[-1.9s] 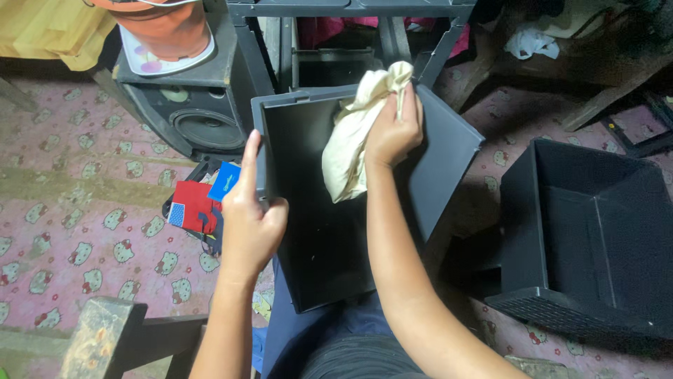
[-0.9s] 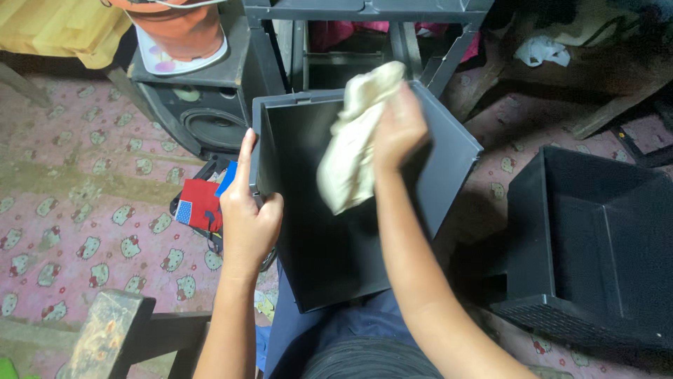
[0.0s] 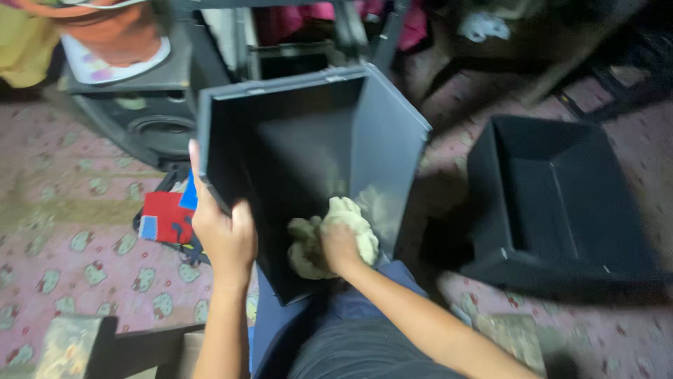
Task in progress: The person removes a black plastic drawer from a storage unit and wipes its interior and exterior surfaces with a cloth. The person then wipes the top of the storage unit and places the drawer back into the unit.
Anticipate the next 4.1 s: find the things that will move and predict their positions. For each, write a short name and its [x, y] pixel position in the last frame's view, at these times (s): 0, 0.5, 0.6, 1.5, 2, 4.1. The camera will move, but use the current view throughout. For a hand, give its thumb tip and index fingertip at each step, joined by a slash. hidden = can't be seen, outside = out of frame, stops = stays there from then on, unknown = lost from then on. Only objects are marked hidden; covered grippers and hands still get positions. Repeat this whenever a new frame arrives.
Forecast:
black plastic drawer: [310, 179] [341, 151] [433, 138] [625, 215] [597, 216] hidden
cream cloth: [334, 238] [348, 309] [370, 322] [604, 321] [590, 323] [537, 72]
left hand: [233, 199]/[208, 154] [300, 242]/[290, 245] [351, 232]/[350, 231] [532, 140]/[519, 133] [525, 161]/[496, 168] outside
right hand: [322, 242]/[318, 227] [338, 263]/[337, 262] [375, 275]/[374, 278] outside [647, 277]/[637, 265] outside

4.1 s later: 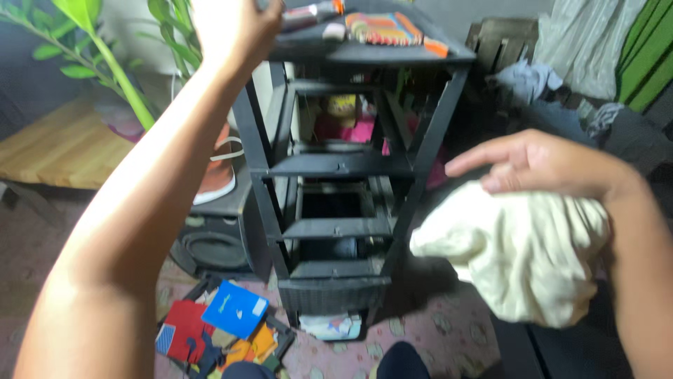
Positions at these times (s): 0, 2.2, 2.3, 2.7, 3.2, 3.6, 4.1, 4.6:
cream cloth: [515, 251] hidden [313, 263] [310, 357] [323, 371] [322, 361] [327, 367] [325, 356]
multicolored patterned pouch: [383, 28] hidden hidden [236, 331] [241, 331] [245, 300] stops
bunch of markers and pens: [310, 14] hidden hidden [182, 338] [199, 322] [203, 318] [218, 307] [225, 324]

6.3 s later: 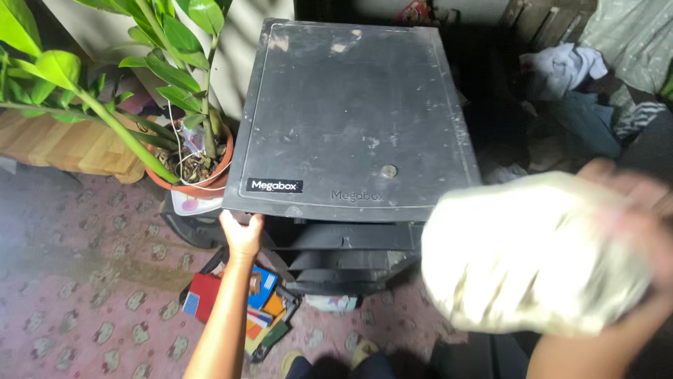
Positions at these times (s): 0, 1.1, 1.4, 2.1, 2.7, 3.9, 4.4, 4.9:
cream cloth: [531, 255] [386, 94] [383, 86] [384, 88] [266, 168] [314, 40] [414, 63] [471, 174]
left hand: [260, 209]/[246, 195] [370, 151]/[362, 148] [213, 207]/[215, 210] [230, 180]/[251, 181] [246, 183]/[270, 180] [239, 168]/[255, 156] [235, 172]/[255, 165] [239, 173]/[257, 167]
right hand: [509, 221]/[497, 204] [382, 84]/[381, 75] [379, 77]/[380, 69] [384, 79]/[389, 69] [272, 164]/[272, 142] [274, 50]/[287, 27] [392, 57]/[412, 35] [452, 168]/[465, 140]

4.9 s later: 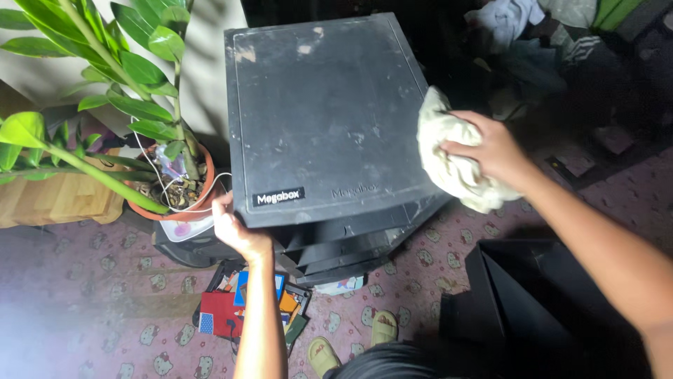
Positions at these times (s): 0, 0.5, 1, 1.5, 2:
cream cloth: [461, 153] [392, 176] [462, 173] [392, 248] [330, 242]
left hand: [225, 216]/[239, 197] [221, 226]/[233, 206] [222, 219]/[234, 198] [238, 266]/[229, 270] [283, 216]/[261, 203]
right hand: [442, 151]/[447, 118] [364, 199]/[361, 156] [440, 181]/[451, 148] [390, 241]/[395, 212] [307, 244]/[310, 219]

